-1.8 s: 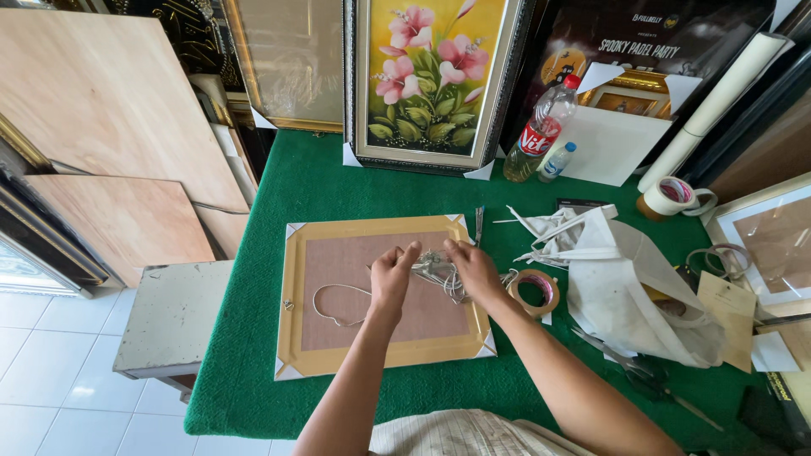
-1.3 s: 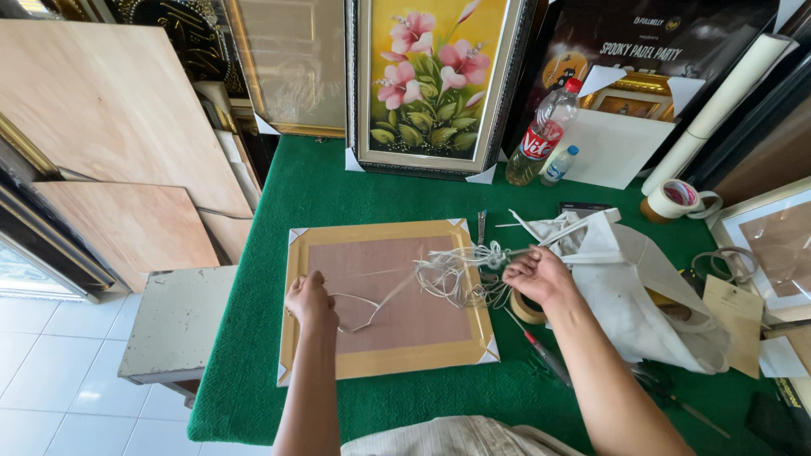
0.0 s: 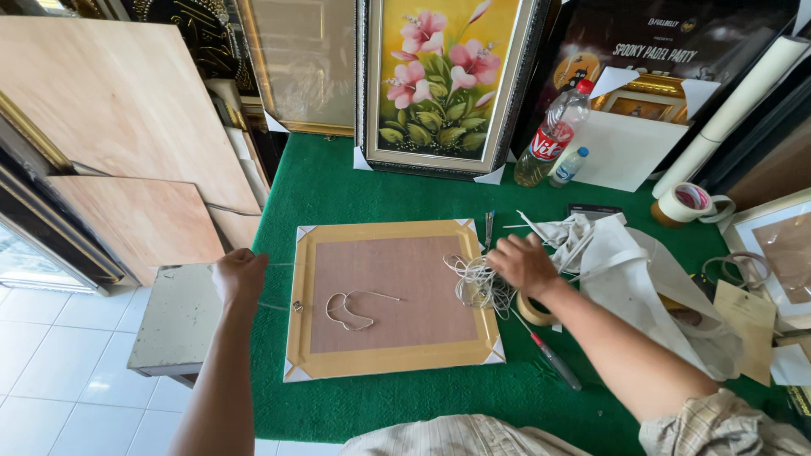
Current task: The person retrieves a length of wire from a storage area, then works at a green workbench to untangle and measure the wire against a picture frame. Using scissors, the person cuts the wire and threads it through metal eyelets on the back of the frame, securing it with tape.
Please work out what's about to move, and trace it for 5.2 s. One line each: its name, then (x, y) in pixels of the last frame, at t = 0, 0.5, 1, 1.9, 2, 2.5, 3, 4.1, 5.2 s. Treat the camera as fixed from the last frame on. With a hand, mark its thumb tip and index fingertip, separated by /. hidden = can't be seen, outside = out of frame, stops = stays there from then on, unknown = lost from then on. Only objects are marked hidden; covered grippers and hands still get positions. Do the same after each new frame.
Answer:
tangled bundle of white cord: (482, 281) (517, 280) (439, 269) (547, 247) (557, 241) (540, 248) (539, 251) (547, 252) (503, 278)
doubled length of white cord: hidden hidden hidden hidden hidden hidden (394, 295) (429, 279) (357, 299)
left hand: (259, 263)/(254, 274) (396, 254)/(402, 267) (413, 248)/(420, 257) (460, 256)/(459, 255) (479, 255)/(476, 255) (338, 277)/(340, 279) (273, 303)/(278, 297) (413, 112)/(412, 131) (494, 293)/(479, 298)
right hand: (485, 258)/(500, 259) (531, 252)/(537, 222) (485, 225)/(489, 223) (554, 207)/(553, 198) (483, 228)/(480, 227) (498, 263)/(502, 266) (519, 282)/(520, 284) (475, 229)/(480, 254) (497, 282)/(498, 277)

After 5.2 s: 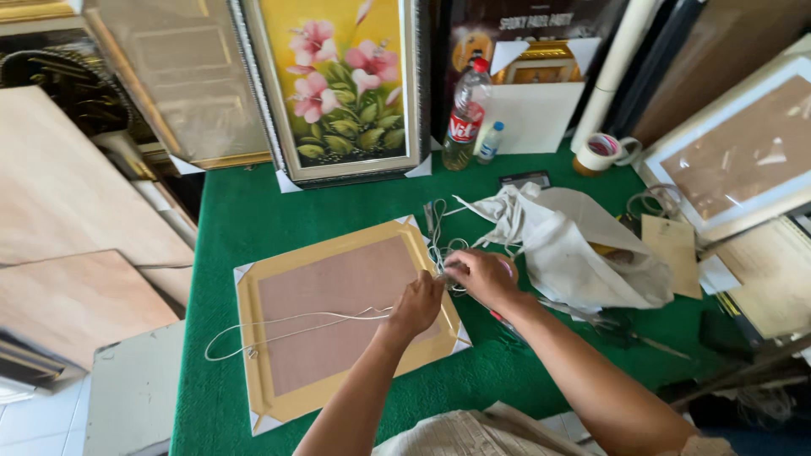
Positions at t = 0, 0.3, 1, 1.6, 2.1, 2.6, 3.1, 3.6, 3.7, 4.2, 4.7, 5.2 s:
tangled bundle of white cord: (449, 263) (453, 261) (470, 267) (489, 268) (496, 285) (508, 293) (508, 296) (513, 288) (510, 286) (502, 283) (496, 288) (489, 282)
doubled length of white cord: (310, 324) (313, 331) (349, 332) (362, 328) (358, 325) (356, 327) (350, 330) (354, 328) (354, 328) (350, 328) stops
black-handled scissors: (602, 323) (602, 323) (602, 323) (602, 323) (580, 310) (597, 327) (515, 341) (498, 305) (498, 301) (495, 298) stops
left hand: (444, 280)/(432, 289) (456, 296)/(457, 303) (502, 315)/(498, 324) (517, 307)/(509, 299) (505, 301)/(501, 297) (492, 284)/(487, 280) (477, 272)/(478, 270) (481, 274)/(477, 269) (474, 273)/(473, 268) (470, 271)/(472, 270) (463, 268)/(465, 266) (462, 268)/(465, 266)
right hand: (443, 269)/(444, 264) (500, 303)/(492, 290) (530, 299)/(529, 324) (517, 312)/(509, 288) (584, 305)/(584, 304) (601, 339)/(611, 349) (507, 343)/(489, 365) (492, 293)/(473, 327) (494, 291)/(475, 325) (489, 290)/(477, 324) (473, 302)/(479, 331) (483, 284)/(479, 323)

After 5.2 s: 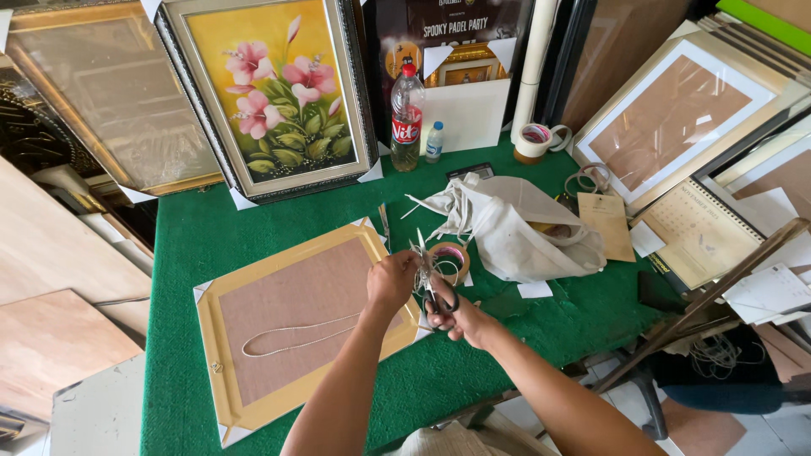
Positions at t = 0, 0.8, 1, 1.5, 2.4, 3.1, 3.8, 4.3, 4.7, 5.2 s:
tangled bundle of white cord: (431, 269) (453, 249) (446, 259) (456, 263) stops
doubled length of white cord: (308, 334) (312, 331) (313, 333) (310, 333) (319, 339) (310, 343) (305, 343) (318, 337) (333, 323) (391, 294)
black-handled scissors: (431, 281) (470, 270) (463, 278) (467, 285) (475, 297) stops
roll of brown tape: (449, 262) (490, 244) (484, 244) (494, 252) stops
left hand: (415, 262)/(418, 261) (394, 271)/(395, 272) (383, 259)/(383, 265) (380, 259)/(377, 254) (386, 288)/(390, 295) (401, 285)/(402, 282) (401, 282)/(408, 282) (387, 266)/(387, 268) (384, 254)/(383, 255) (382, 229)/(381, 226)
right hand: (428, 272)/(431, 310) (451, 272)/(467, 283) (456, 284)/(484, 262) (445, 315)/(437, 306) (406, 289)/(407, 287) (401, 291)/(408, 297) (398, 285)/(405, 287) (413, 298)/(420, 301) (407, 256)/(412, 255) (385, 233)/(381, 208)

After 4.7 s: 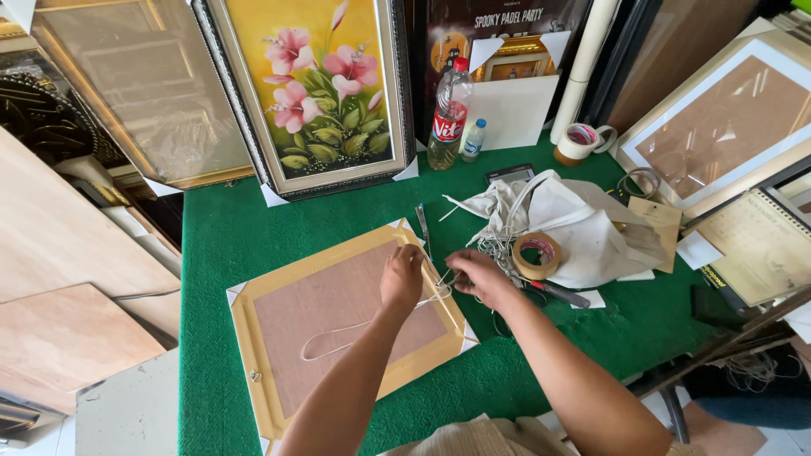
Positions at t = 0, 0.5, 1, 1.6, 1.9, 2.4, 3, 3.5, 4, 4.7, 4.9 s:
doubled length of white cord: (367, 329) (435, 303) (399, 272) (338, 337) (380, 337) (363, 340) (339, 357) (341, 359) (238, 347) (346, 330) (331, 338)
left hand: (421, 257)/(419, 258) (425, 233)/(425, 230) (391, 245)/(392, 274) (310, 349)/(308, 344) (247, 400)/(241, 387) (288, 363)/(286, 363) (254, 381)/(258, 356) (257, 376)/(262, 372) (248, 352)/(257, 375) (279, 343)/(283, 335) (276, 341)/(280, 333)
right hand: (447, 261)/(450, 260) (431, 238)/(426, 211) (424, 182)/(422, 165) (315, 256)/(311, 244) (269, 357)/(265, 357) (274, 376)/(275, 354) (256, 382)/(258, 357) (252, 387)/(260, 356) (226, 317)/(230, 316) (257, 348)/(268, 343) (238, 381)/(244, 373)

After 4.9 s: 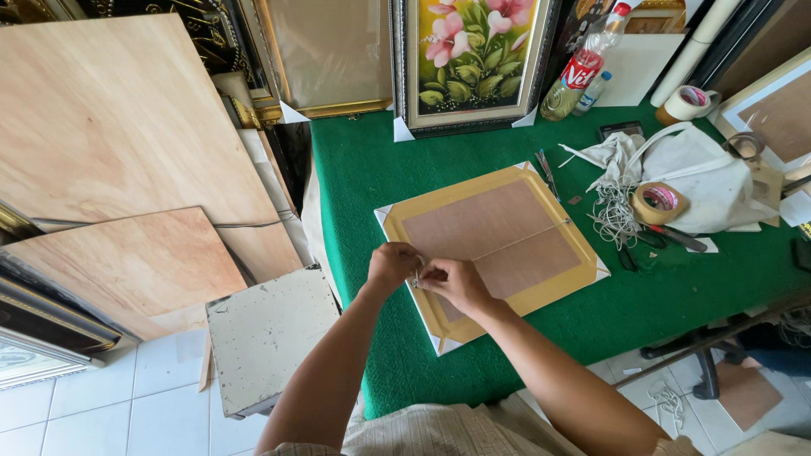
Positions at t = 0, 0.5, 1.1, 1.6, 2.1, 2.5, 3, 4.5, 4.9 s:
doubled length of white cord: (488, 255) (489, 253) (490, 252) (491, 251) (496, 251) (494, 253) (493, 253) (543, 280) (502, 303)
left hand: (418, 260)/(418, 254) (418, 262)/(415, 258) (407, 287)/(411, 276) (412, 282)/(407, 282) (408, 277)/(400, 275) (412, 262)/(406, 263) (412, 263)/(417, 265) (466, 259)/(467, 261) (467, 272)/(469, 279)
right hand: (416, 283)/(419, 277) (419, 290)/(425, 273) (410, 286)/(420, 262) (410, 286)/(413, 258) (435, 264)/(429, 258) (424, 272)/(423, 264) (419, 267)/(425, 253) (512, 328)/(520, 315) (510, 327)/(509, 303)

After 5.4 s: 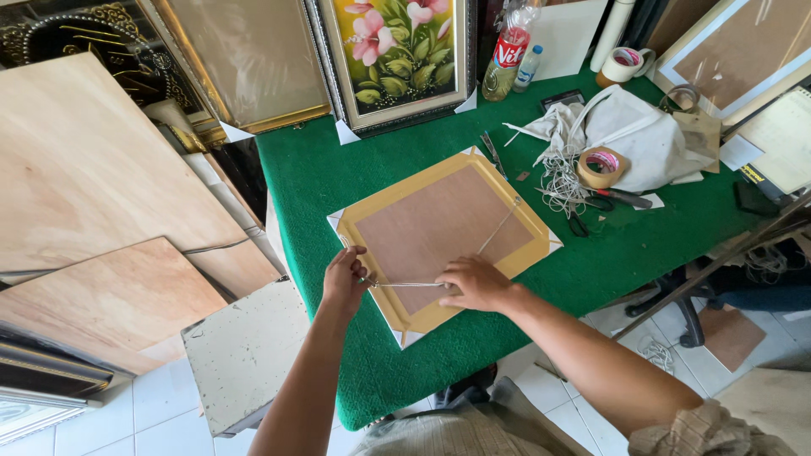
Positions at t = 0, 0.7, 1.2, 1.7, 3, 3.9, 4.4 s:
doubled length of white cord: (441, 284) (437, 284) (436, 273) (458, 297) (462, 267) (449, 270) (446, 268)
left hand: (352, 250)/(365, 250) (350, 257)/(357, 258) (367, 281)/(370, 281) (406, 267)/(412, 275) (396, 274)/(407, 266) (394, 302)/(376, 288) (386, 300)/(374, 303)
right hand: (440, 303)/(444, 287) (442, 324)/(430, 284) (430, 302)/(427, 275) (462, 312)/(464, 298) (398, 284)/(404, 291) (387, 290)/(379, 269) (383, 287)/(372, 272)

